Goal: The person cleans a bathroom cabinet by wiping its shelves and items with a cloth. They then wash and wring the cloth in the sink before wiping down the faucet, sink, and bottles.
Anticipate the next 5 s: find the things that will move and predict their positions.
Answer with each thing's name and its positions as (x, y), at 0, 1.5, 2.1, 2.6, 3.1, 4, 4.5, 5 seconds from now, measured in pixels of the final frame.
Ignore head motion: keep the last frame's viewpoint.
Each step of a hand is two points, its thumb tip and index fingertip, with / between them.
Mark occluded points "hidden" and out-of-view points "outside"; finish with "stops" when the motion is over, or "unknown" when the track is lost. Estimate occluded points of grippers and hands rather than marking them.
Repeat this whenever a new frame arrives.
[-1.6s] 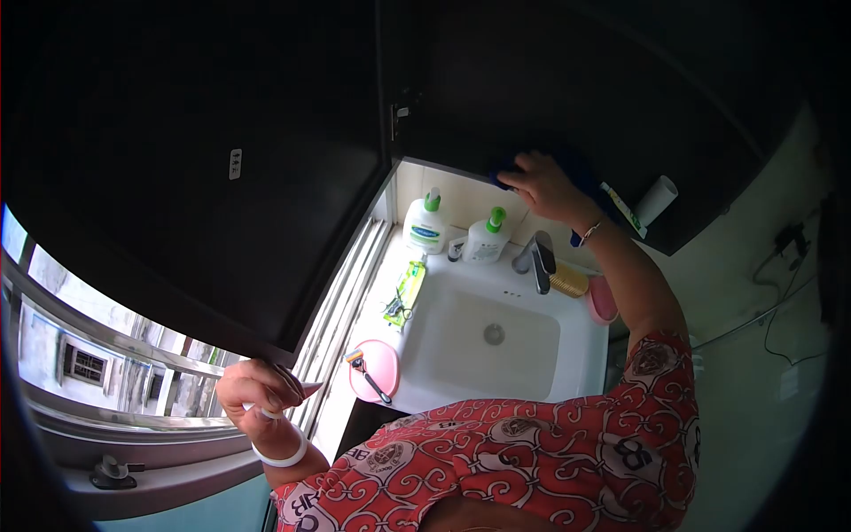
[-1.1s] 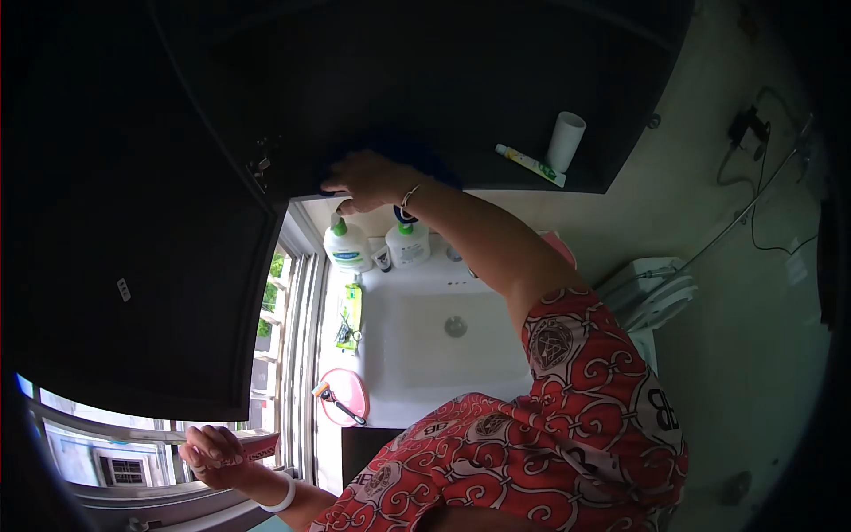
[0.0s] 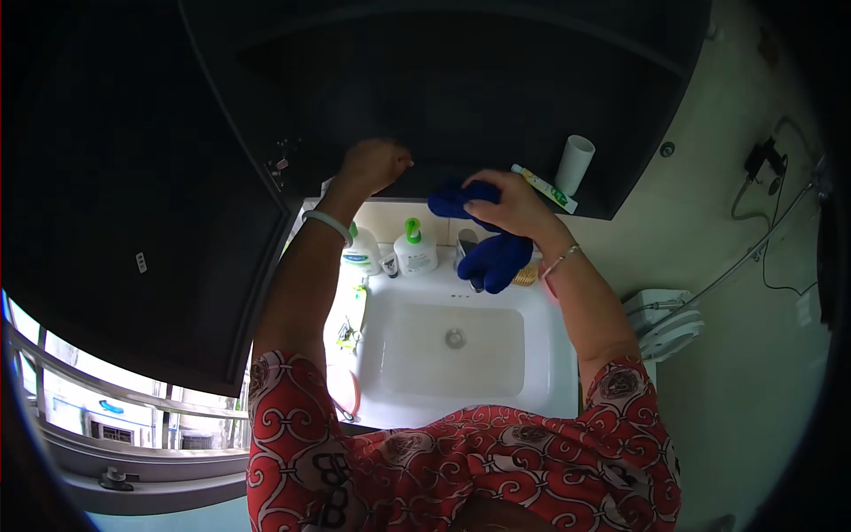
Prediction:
blue cloth: (485, 239) (506, 257) (489, 274) (501, 330) (542, 341) (581, 393) (568, 392) (621, 357)
mirrored cabinet door: (140, 226) (162, 249) (175, 330) (67, 160) stops
pink oval tray with razor: (344, 392) (344, 392) (344, 392) (337, 391) (324, 395) (510, 0) (524, 5) hidden
left hand: (406, 164)/(404, 161) (222, 367)/(219, 354) (223, 394)/(215, 363) (335, 398)/(318, 396) (318, 404)/(310, 395) outside outside (138, 491)/(87, 473)
right hand: (470, 208)/(467, 189) (507, 208)/(504, 206) (514, 222)/(488, 220) (527, 275)/(505, 266) (561, 305)/(542, 298) (597, 366)/(573, 359) (583, 368)/(558, 360) (667, 329)/(649, 317)

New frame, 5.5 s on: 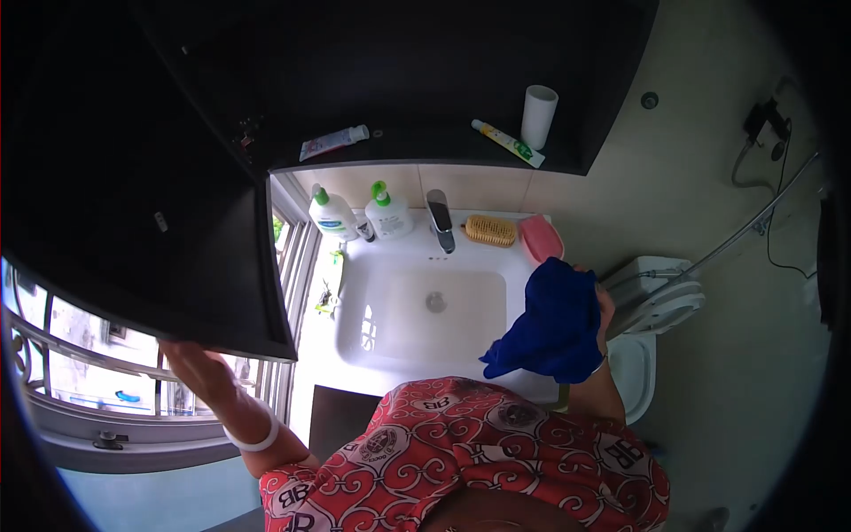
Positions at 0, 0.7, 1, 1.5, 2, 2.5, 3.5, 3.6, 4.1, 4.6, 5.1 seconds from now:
blue cloth: (553, 323) (571, 341) (572, 347) (545, 319) (513, 291) (540, 186) (588, 184) (583, 190) (536, 223) (527, 233) (538, 311)
mirrored cabinet door: (153, 213) (357, 92) (345, 110) (373, 126) stops
pink soap dish with soap: (541, 239) (541, 239) (541, 239) (541, 239) (541, 239) (541, 239) (562, 256) (562, 264) (523, 302) (488, 312) (522, 267)
left hand: (174, 336)/(162, 296) (451, 85)/(431, 39) (444, 77)/(423, 33) (507, 321)/(538, 337) (525, 316)/(530, 278) (446, 309)/(448, 294) (545, 272)/(567, 245) (542, 278)/(564, 249) (505, 322)/(523, 281) (475, 338)/(483, 292) (511, 288)/(514, 241)
right hand: (599, 284)/(572, 275) (616, 311)/(593, 297) (620, 318)/(597, 300) (583, 293)/(577, 270) (516, 309)/(515, 287) (575, 157)/(581, 158) (597, 177)/(602, 161) (591, 185)/(595, 170) (542, 230)/(540, 215) (530, 225)/(525, 216) (544, 315)/(540, 307)

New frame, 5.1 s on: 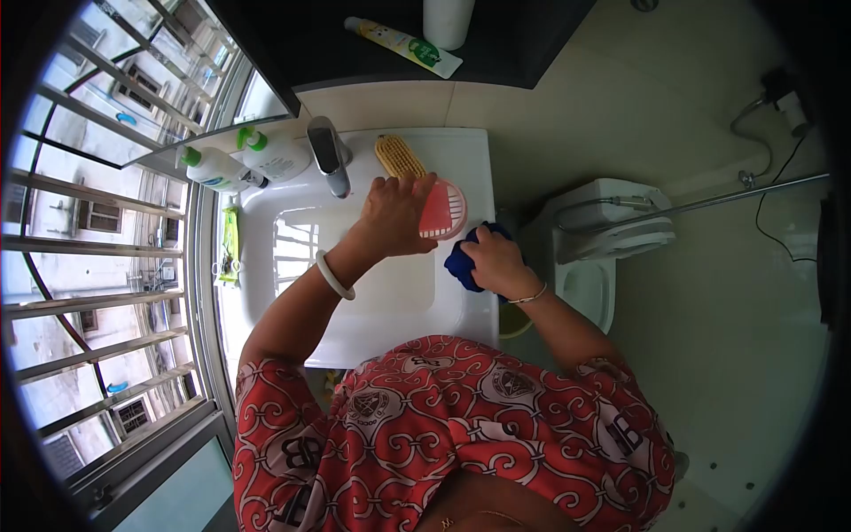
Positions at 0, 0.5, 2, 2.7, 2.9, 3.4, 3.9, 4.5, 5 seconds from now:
blue cloth: (469, 258) (484, 312) (455, 171) (455, 279) (455, 275) (449, 275) (398, 269) (383, 243) (379, 238)
pink soap dish with soap: (440, 210) (498, 181) (367, 270) (481, 153) (484, 153) (467, 154) stops
wooden scrub brush: (398, 158) (398, 158) (398, 158) (398, 158) (398, 158) (399, 164) (316, 273) (276, 295) (285, 285)
left hand: (428, 237)/(428, 175) (483, 206)/(485, 161) (372, 304)/(349, 244) (469, 177)/(470, 133) (471, 179)/(481, 134) (411, 194)/(395, 150) (312, 284)/(308, 256) (266, 313)/(269, 277) (271, 305)/(278, 267)
right hand: (477, 264)/(472, 253) (489, 309)/(482, 292) (458, 150)/(455, 141) (466, 278)/(460, 254) (468, 274)/(462, 250) (460, 267)/(453, 247) (432, 244)/(423, 236) (367, 167)/(371, 158) (361, 163)/(369, 150)

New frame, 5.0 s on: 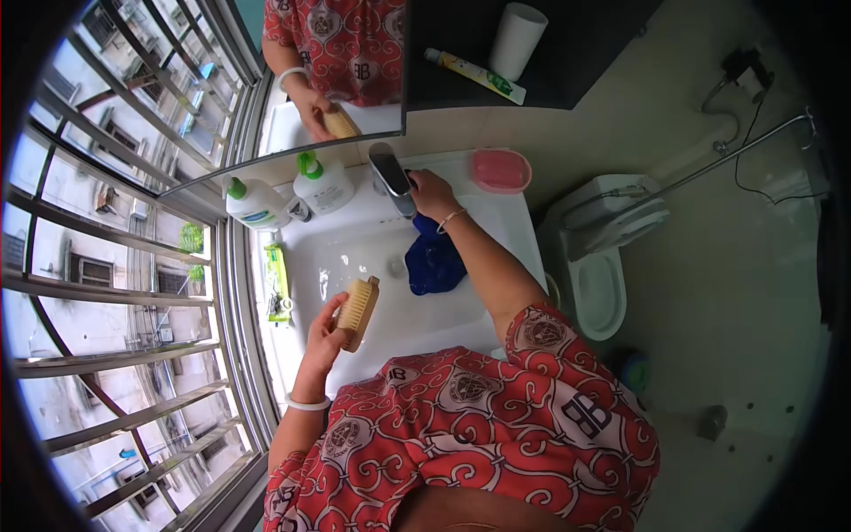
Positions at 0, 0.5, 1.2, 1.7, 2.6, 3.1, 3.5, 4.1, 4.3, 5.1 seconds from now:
blue cloth: (433, 257) (433, 215) (437, 213) (435, 213) (432, 212) (433, 212) (426, 217) (407, 234) (412, 224) (414, 247)
wooden scrub brush: (356, 313) (357, 318) (345, 320) (342, 316) (341, 318) (337, 314) (336, 312) (336, 314) (328, 317) (334, 329)
left hand: (346, 335)/(345, 296) (350, 339)/(346, 303) (334, 342)/(333, 302) (334, 338)/(332, 300) (329, 340)/(327, 302) (328, 336)/(326, 300) (329, 333)/(323, 297) (328, 337)/(318, 303) (322, 341)/(312, 306) (328, 353)/(321, 320)
right hand: (408, 188)/(412, 175) (441, 130)/(453, 124) (444, 133)/(465, 116) (439, 137)/(459, 111) (458, 127)/(462, 127) (465, 108)/(468, 109) (444, 99)/(453, 86) (394, 89)/(404, 70) (389, 118)/(391, 110) (393, 162)/(394, 154)

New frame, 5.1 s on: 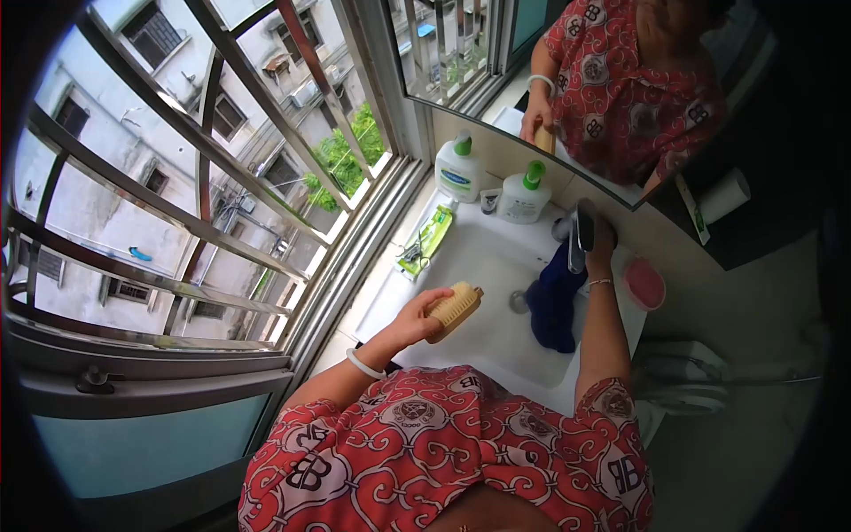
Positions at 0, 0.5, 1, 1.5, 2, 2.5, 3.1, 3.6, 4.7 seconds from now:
blue cloth: (555, 295) (554, 296) (567, 304) (559, 293) (552, 299) (549, 300) (551, 305) (549, 341) (526, 324)
wooden scrub brush: (453, 310) (462, 304) (536, 303) (485, 306) (470, 305) (474, 312) (493, 315) (608, 293) (608, 255)
left hand: (439, 325)/(452, 295) (444, 319)/(460, 286) (513, 314)/(536, 285) (468, 319)/(485, 290) (452, 318)/(469, 286) (455, 325)/(472, 296) (471, 328)/(491, 299) (590, 309)/(612, 288) (511, 301)/(505, 298)
right hand: (585, 221)/(588, 216) (601, 239)/(601, 228) (594, 268)/(593, 262) (582, 230)/(590, 225) (574, 262)/(585, 234) (569, 249)/(579, 236) (570, 246)/(569, 243) (522, 369)/(528, 342) (544, 319)/(552, 308)

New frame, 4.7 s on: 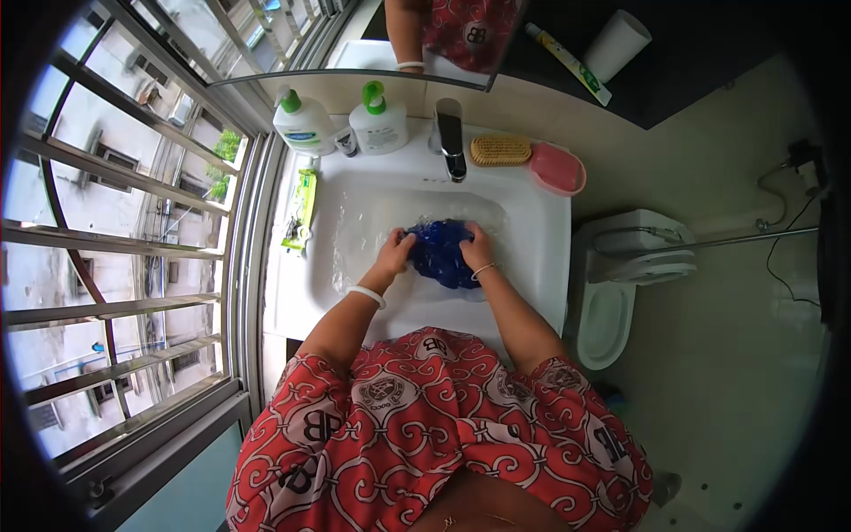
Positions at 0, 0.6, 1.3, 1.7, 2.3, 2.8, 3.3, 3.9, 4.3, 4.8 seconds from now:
blue cloth: (441, 251) (423, 250) (416, 249) (410, 234) (416, 240) (416, 240) (397, 234) (439, 253) (422, 247) (426, 256)
left hand: (414, 235)/(410, 232) (392, 237)/(394, 245) (389, 231)/(388, 226) (381, 238)/(381, 236) (396, 231)/(415, 228) (385, 229)/(438, 237) (385, 214)/(405, 214) (435, 275)/(450, 263) (442, 297)/(456, 294) (444, 303)/(448, 298)
right hand: (460, 239)/(464, 225) (439, 215)/(449, 217) (439, 227)/(452, 218) (430, 233)/(423, 215) (434, 228)/(425, 209) (423, 232)/(416, 206) (387, 261)/(413, 219) (443, 216)/(422, 222) (394, 226)/(406, 242) (393, 247)/(413, 253)

